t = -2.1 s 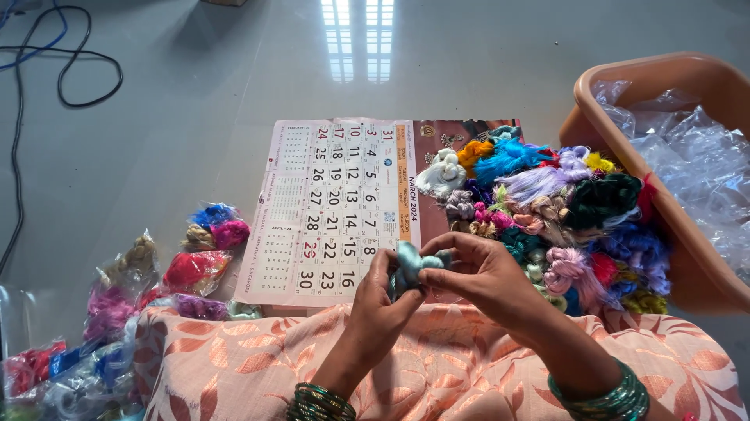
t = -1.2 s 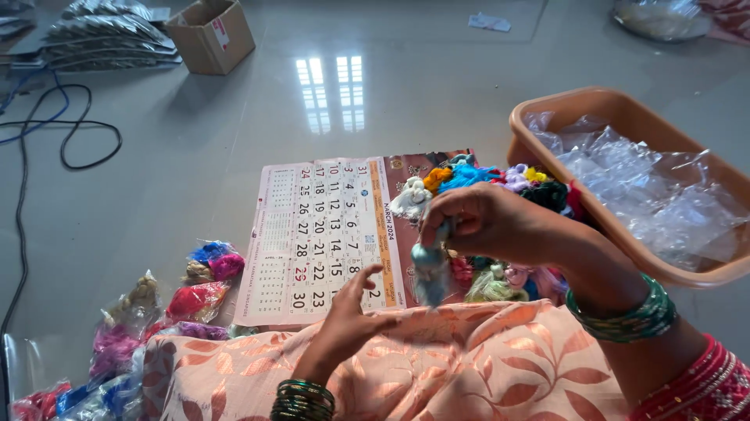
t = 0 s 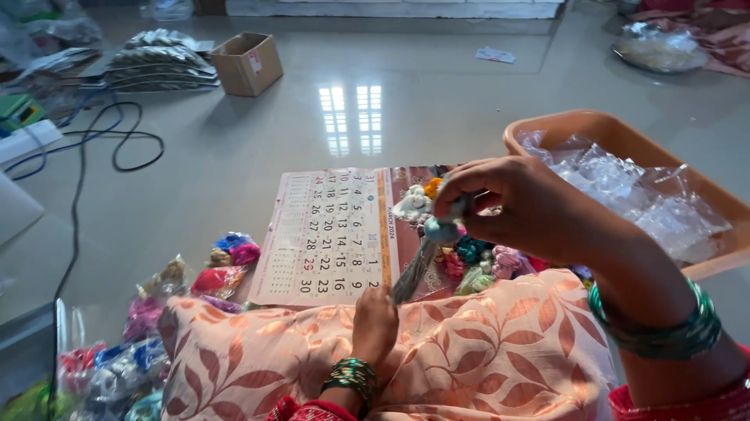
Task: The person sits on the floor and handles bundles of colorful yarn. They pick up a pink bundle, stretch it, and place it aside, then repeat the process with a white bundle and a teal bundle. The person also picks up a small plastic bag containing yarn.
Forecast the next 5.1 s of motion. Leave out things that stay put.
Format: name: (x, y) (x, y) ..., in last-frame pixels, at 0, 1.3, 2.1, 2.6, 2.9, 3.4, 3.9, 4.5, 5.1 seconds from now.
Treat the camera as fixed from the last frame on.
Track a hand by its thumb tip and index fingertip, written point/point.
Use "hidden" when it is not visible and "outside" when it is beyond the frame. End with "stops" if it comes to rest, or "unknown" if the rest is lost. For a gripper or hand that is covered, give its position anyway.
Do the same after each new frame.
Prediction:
light teal yarn bundle: (436, 235) (392, 200) (340, 247) (337, 245) (343, 238) (344, 238) (345, 240) (335, 236) (340, 242)
left hand: (389, 296)/(390, 291) (329, 246)/(335, 259) (330, 243)/(351, 259) (330, 245)/(349, 258) (335, 238)/(350, 243) (333, 241)/(349, 241) (351, 254)/(356, 250) (342, 240)/(345, 238) (354, 243)/(351, 244)
right hand: (461, 217)/(443, 211) (418, 185)/(413, 179) (358, 236)/(353, 231) (353, 250)/(348, 237) (357, 243)/(354, 230) (355, 247)/(354, 227) (354, 250)/(355, 233) (349, 248)/(348, 237) (355, 240)/(349, 235)

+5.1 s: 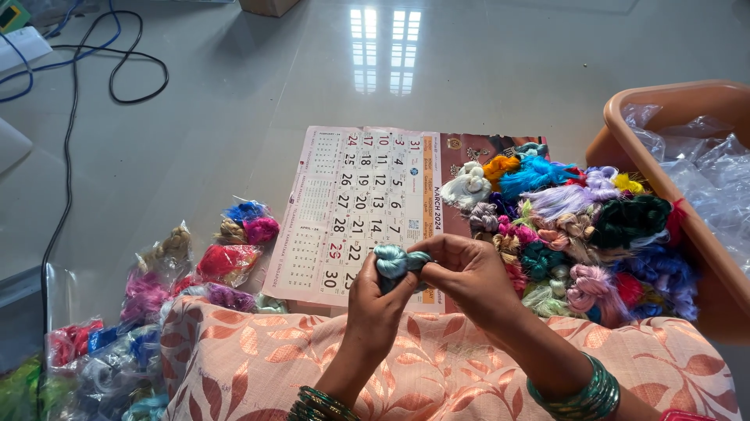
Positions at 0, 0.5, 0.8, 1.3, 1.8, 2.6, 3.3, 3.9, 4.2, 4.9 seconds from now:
light teal yarn bundle: (396, 263) (395, 263) (395, 262) (390, 263) (389, 259) (392, 265) (395, 269) (400, 268) (400, 270) (393, 280)
left hand: (417, 269)/(410, 266) (410, 274)/(405, 263) (410, 270)/(409, 260) (401, 274)/(403, 266) (395, 271)/(397, 268) (398, 276)/(395, 273) (405, 283)/(407, 271) (409, 282)/(411, 273) (405, 286)/(408, 280) (390, 309)/(399, 297)
right hand: (419, 266)/(410, 255) (418, 268)/(406, 252) (419, 260)/(410, 251) (420, 264)/(412, 266) (418, 274)/(406, 248) (423, 263)/(415, 266) (422, 264)/(414, 270) (429, 260)/(418, 269) (425, 264)/(414, 273) (420, 273)/(418, 263)

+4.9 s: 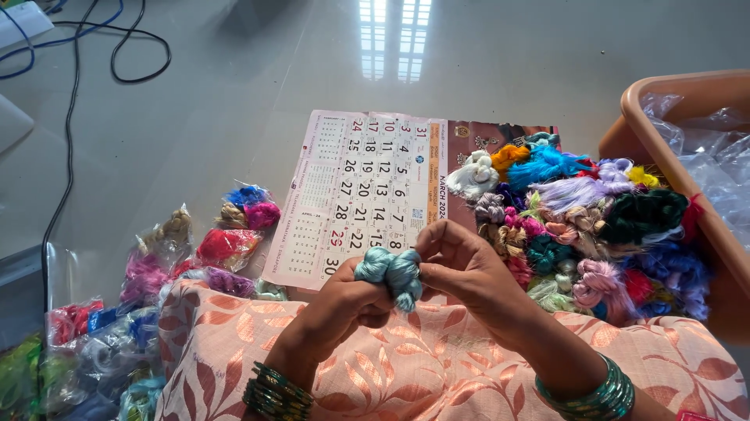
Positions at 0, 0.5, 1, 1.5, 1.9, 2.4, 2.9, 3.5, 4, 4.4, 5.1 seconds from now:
light teal yarn bundle: (391, 274) (382, 252) (393, 244) (394, 237) (398, 235) (431, 241) (432, 275) (407, 313) (411, 240) (435, 217) (458, 230)
left hand: (388, 304)/(397, 291) (403, 273)/(403, 262) (364, 237)/(398, 257) (377, 248)/(399, 256) (376, 239)/(382, 253) (383, 248)/(389, 253) (393, 277)/(396, 286) (406, 292)/(403, 286) (406, 309)/(394, 301) (394, 298)/(385, 292) (378, 283)/(375, 282)
right hand: (420, 267)/(419, 257) (418, 261)/(412, 232) (439, 244)/(438, 224) (435, 245)/(431, 225) (441, 253)/(440, 237) (444, 264)/(446, 246) (442, 274)/(443, 259) (445, 296)/(445, 271) (414, 271)/(416, 240) (444, 257)/(439, 245) (429, 295)/(448, 263)

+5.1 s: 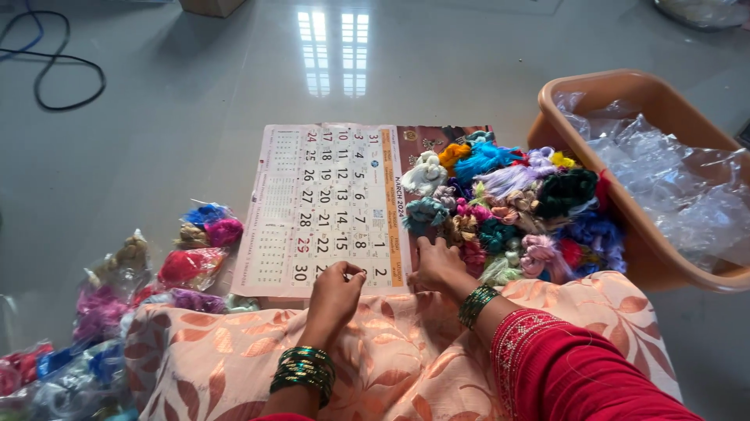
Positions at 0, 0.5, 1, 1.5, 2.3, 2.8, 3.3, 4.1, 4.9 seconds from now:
light teal yarn bundle: (427, 213) (427, 213) (427, 213) (427, 213) (427, 213) (427, 213) (427, 213) (427, 213) (443, 248)
small clear plastic bag: hidden (377, 261) (396, 231) (385, 243) (381, 255) (380, 253) (381, 247) (372, 252) (379, 250)
left hand: (362, 273)/(358, 274) (353, 258)/(357, 271) (387, 264)/(388, 242) (363, 253)/(369, 250) (383, 266)/(386, 268) (381, 262)/(377, 265) (371, 254)/(372, 255) (372, 258)/(366, 269) (368, 252)/(360, 256)
right hand: (407, 279)/(420, 250) (391, 261)/(390, 264) (413, 215)/(396, 214) (424, 211)/(401, 224) (396, 250)/(393, 230) (400, 252)/(393, 244) (425, 221)/(418, 214) (424, 203)/(418, 195) (430, 263)/(409, 245)

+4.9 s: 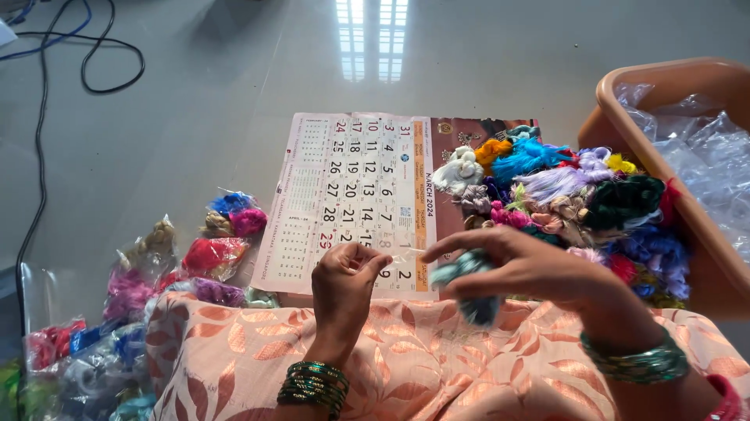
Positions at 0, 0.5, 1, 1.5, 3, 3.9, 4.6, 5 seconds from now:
light teal yarn bundle: (469, 284) (437, 269) (418, 288) (428, 276) (381, 276) (315, 276) (279, 215) (264, 214)
small clear plastic bag: (398, 256) (400, 252) (388, 254) (389, 262) (382, 275) (316, 277) (280, 216) (266, 214)
left hand: (386, 258)/(377, 261) (405, 260)/(388, 252) (364, 258)/(372, 251) (370, 265)/(376, 237) (375, 274)/(387, 251) (327, 264)/(313, 251) (272, 208)/(265, 211) (247, 201)/(226, 192)
right hand: (454, 281)/(432, 256) (418, 278)/(414, 240) (408, 307)/(393, 245) (421, 279)/(409, 253) (395, 295)/(380, 273) (445, 244)/(441, 239) (426, 267)/(426, 258) (420, 271)/(418, 260)

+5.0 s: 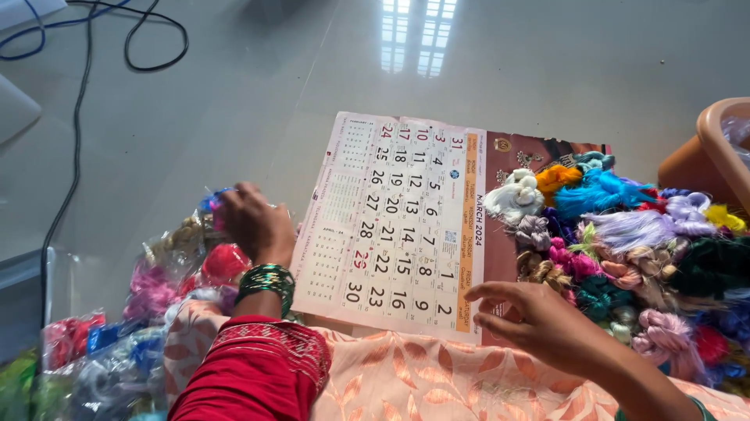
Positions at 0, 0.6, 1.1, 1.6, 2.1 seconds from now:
light teal yarn bundle: (293, 222) (266, 219) stops
small clear plastic bag: (294, 221) (268, 218) stops
pink yarn bundle: hidden (312, 247) (300, 230) (294, 208) (409, 268)
left hand: (276, 207)/(255, 196) (347, 269)/(335, 261) (305, 262)/(287, 232) (300, 218)/(289, 205) (394, 245)/(366, 210)
right hand: (469, 317)/(464, 299) (471, 325)/(466, 306) (469, 325)/(462, 303) (474, 322)/(464, 304) (484, 293)/(475, 278)

